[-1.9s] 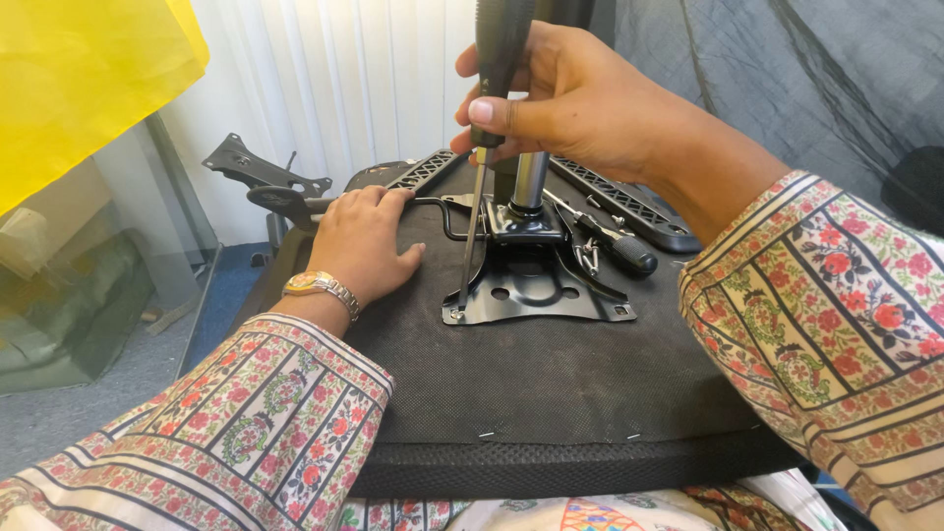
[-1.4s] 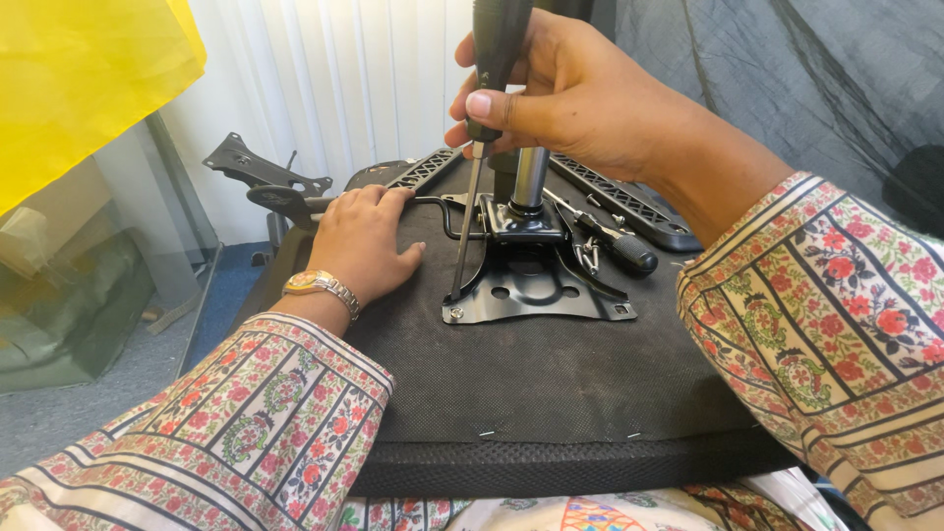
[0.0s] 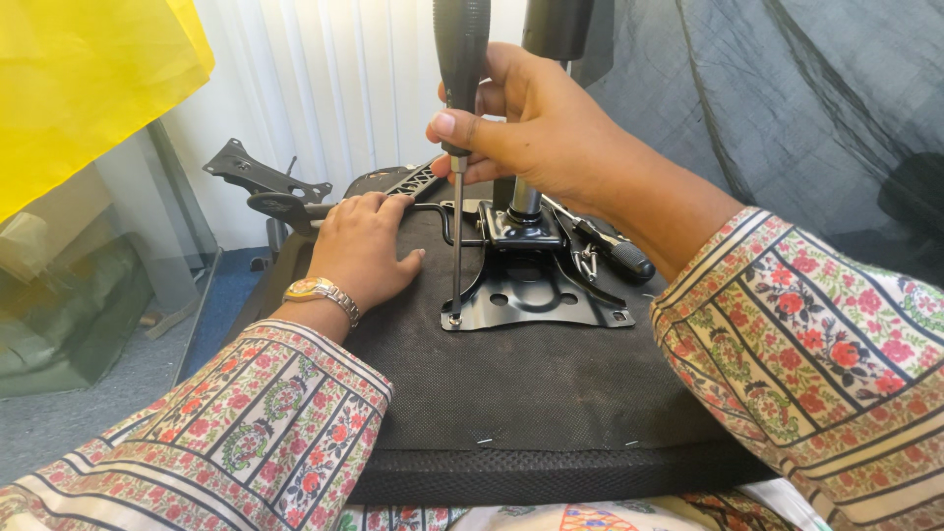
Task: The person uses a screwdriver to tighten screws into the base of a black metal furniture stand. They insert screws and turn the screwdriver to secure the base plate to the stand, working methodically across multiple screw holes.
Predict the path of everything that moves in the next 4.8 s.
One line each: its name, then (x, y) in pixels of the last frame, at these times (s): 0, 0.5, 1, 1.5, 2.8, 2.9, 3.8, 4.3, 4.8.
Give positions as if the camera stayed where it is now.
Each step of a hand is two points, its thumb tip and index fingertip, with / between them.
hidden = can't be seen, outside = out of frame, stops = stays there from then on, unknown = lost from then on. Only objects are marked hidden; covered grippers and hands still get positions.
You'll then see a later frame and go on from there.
long flathead screwdriver with black handle: (459, 139) (472, 138) (495, 136) (478, 140) (468, 142) (468, 143) (495, 140) stops
right hand: (439, 123)/(441, 96) (452, 121)/(445, 98) (468, 105)/(476, 103) (456, 130)/(445, 116) (446, 135)/(446, 115) (443, 141)/(448, 120) (456, 80)/(473, 82) (449, 67)/(506, 107) (463, 70)/(497, 107)

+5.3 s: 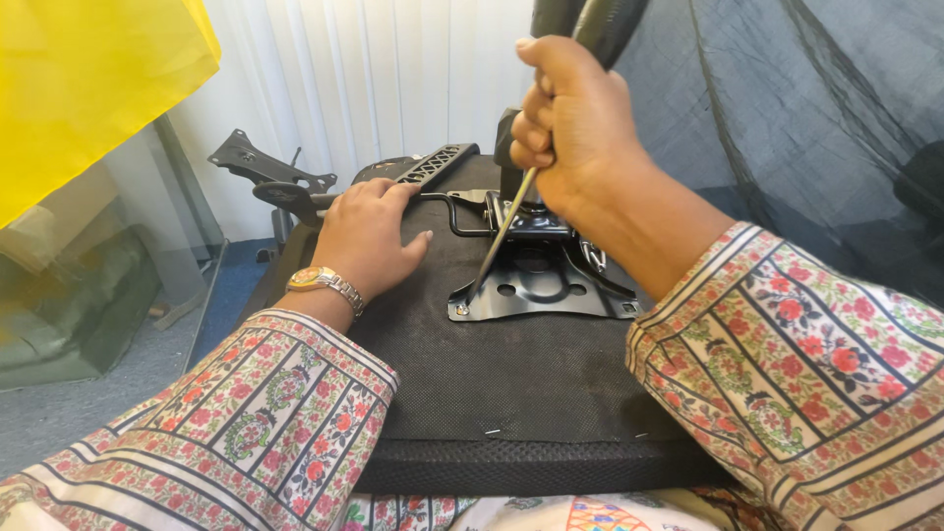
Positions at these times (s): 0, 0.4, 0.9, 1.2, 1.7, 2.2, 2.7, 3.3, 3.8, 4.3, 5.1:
long flathead screwdriver with black handle: (552, 130) (573, 183) (529, 186) (515, 178) (477, 182) (473, 207) (473, 211) (465, 208) (446, 217) (442, 222) (438, 205)
small silver screw: hidden hidden hidden hidden hidden hidden hidden (600, 248) (608, 290) (603, 295) (606, 304)
left hand: (427, 234)/(412, 186) (498, 227)/(477, 213) (465, 203)/(457, 200) (468, 180)/(441, 191) (458, 143)/(485, 169) (477, 171)/(496, 183) (490, 178)/(494, 193) (491, 187)/(489, 193) (490, 233)/(461, 220) (477, 254)/(458, 229) (471, 223)/(453, 216)
right hand: (531, 49)/(561, 88) (637, 97)/(580, 153) (599, 136)/(569, 174) (580, 158)/(573, 169) (570, 157)/(559, 183) (648, 210)/(644, 199) (631, 237)/(631, 224) (617, 237)/(600, 235) (618, 279)/(606, 276) (620, 283)/(608, 283) (610, 299)/(607, 298)

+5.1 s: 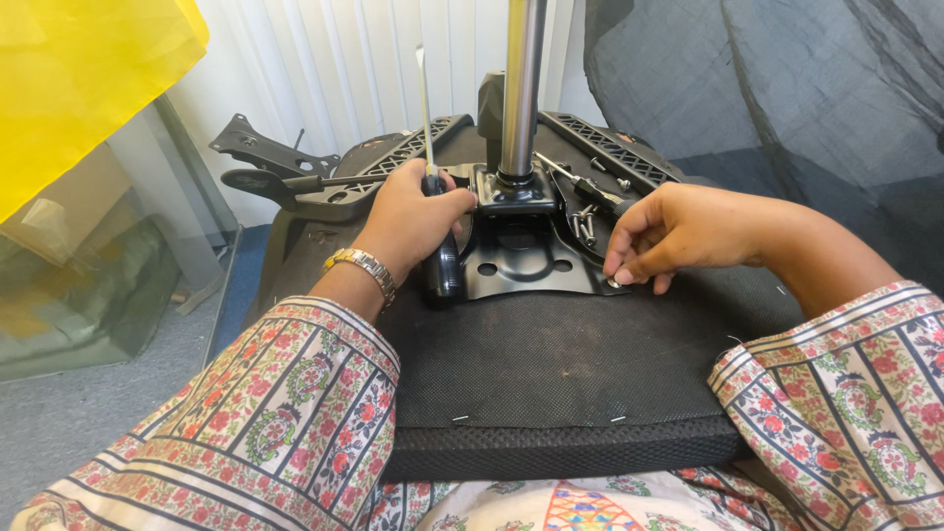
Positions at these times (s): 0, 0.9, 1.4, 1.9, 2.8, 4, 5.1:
long flathead screwdriver with black handle: (432, 183) (516, 203) (466, 193) (461, 200) stops
shorter Phillips screwdriver with black handle: (594, 192) (602, 193) (659, 145) (724, 162) (712, 179) (669, 166) (659, 162)
left hand: (468, 200)/(449, 194) (528, 176)/(529, 196) (480, 167)/(487, 188) (476, 172)/(485, 197) (478, 177)/(481, 199) stops
right hand: (618, 277)/(615, 275) (611, 220)/(643, 204) (695, 123)/(700, 132) (831, 121)/(776, 153) (800, 91)/(751, 115) (665, 124)/(692, 72) (645, 146)/(658, 85)

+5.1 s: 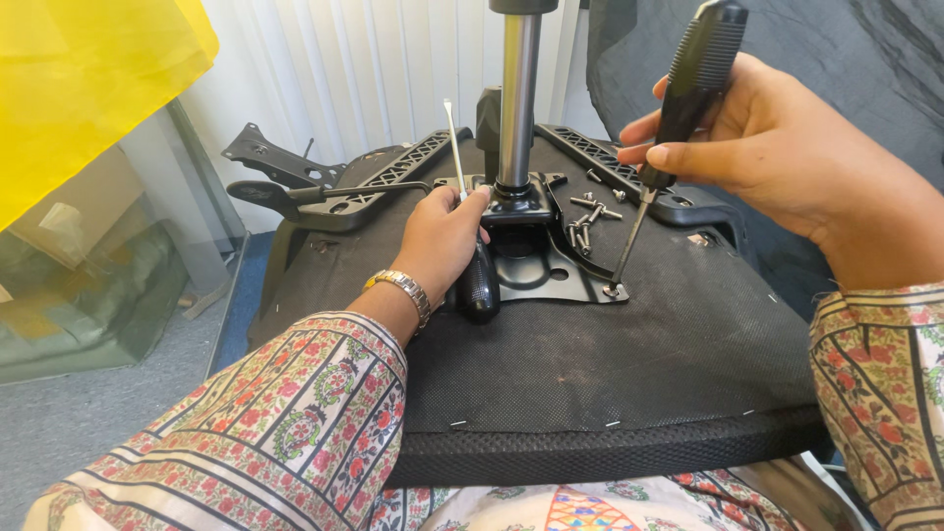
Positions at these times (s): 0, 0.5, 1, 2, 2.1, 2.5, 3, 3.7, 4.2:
right hand: (647, 156)/(659, 96) (629, 161)/(650, 104) (624, 158)/(654, 108) (630, 157)/(632, 121) (622, 160)/(640, 128) (632, 163)/(655, 122) (622, 163)/(647, 120) (635, 163)/(677, 131) (642, 157)/(654, 116)

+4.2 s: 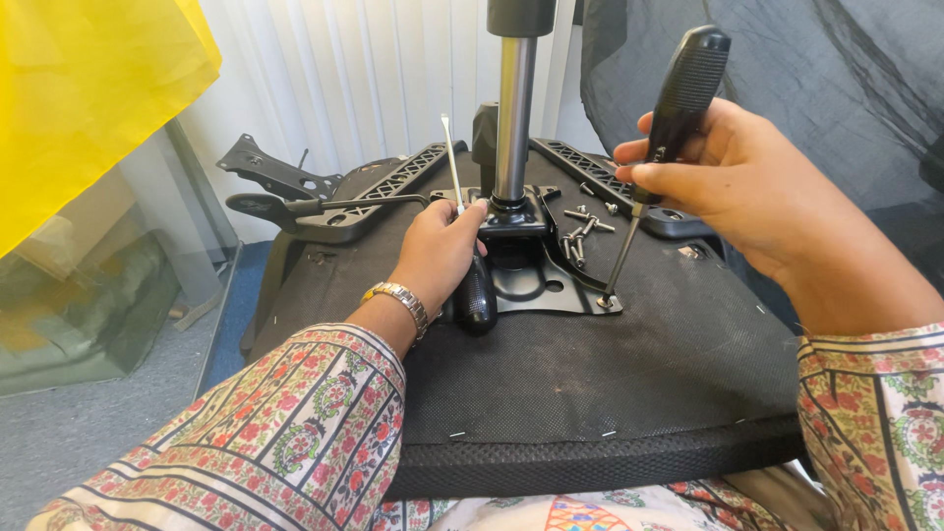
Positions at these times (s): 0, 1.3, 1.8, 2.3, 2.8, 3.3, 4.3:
right hand: (631, 169)/(642, 130) (631, 179)/(645, 138) (628, 179)/(666, 140) (631, 171)/(648, 121) (624, 173)/(636, 128) (620, 185)/(637, 145) (633, 168)/(672, 142)

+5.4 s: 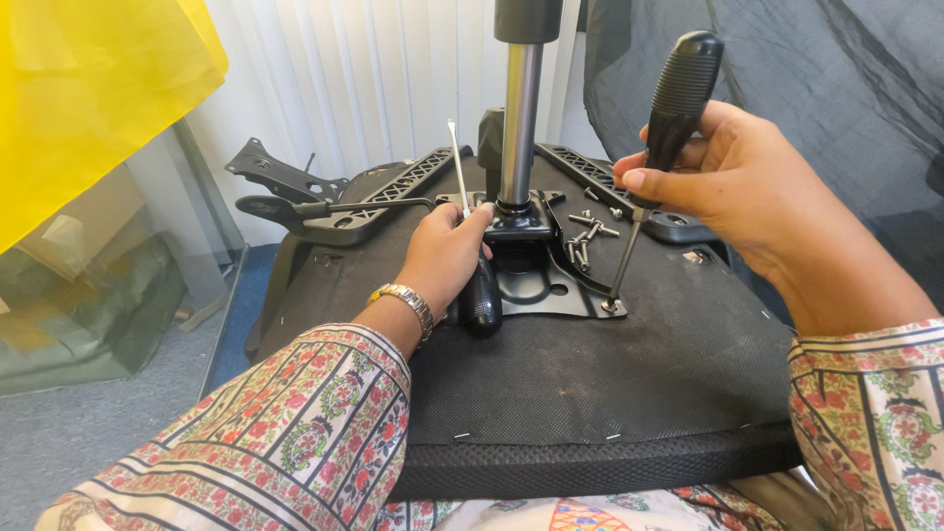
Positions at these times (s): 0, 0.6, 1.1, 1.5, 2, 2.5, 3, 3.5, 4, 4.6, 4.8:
long flathead screwdriver with black handle: (469, 229) (470, 227) (471, 226) (471, 225) (473, 225) (475, 224) (482, 222) (507, 242) (504, 231) (711, 188) (746, 211)
shorter Phillips screwdriver with black handle: (647, 193) (649, 191) (676, 192) (704, 194) (712, 164) (659, 194) (642, 224) stops
left hand: (486, 207)/(487, 224) (488, 206)/(488, 224) (488, 206)/(490, 223) (489, 205)/(490, 220) (491, 204)/(492, 218) (493, 203)/(496, 217) (489, 196)/(504, 219) (519, 213)/(525, 244) (496, 189)/(517, 208) (518, 216)/(515, 221) (545, 260)/(534, 260)
right hand: (631, 178)/(641, 136) (634, 169)/(670, 126) (664, 153)/(718, 126) (694, 150)/(761, 129) (725, 129)/(787, 115) (671, 195)/(691, 179) (650, 255)/(676, 228) (593, 236)/(605, 192) (531, 301)/(520, 229) (790, 152)/(726, 174) (820, 162)/(764, 180)

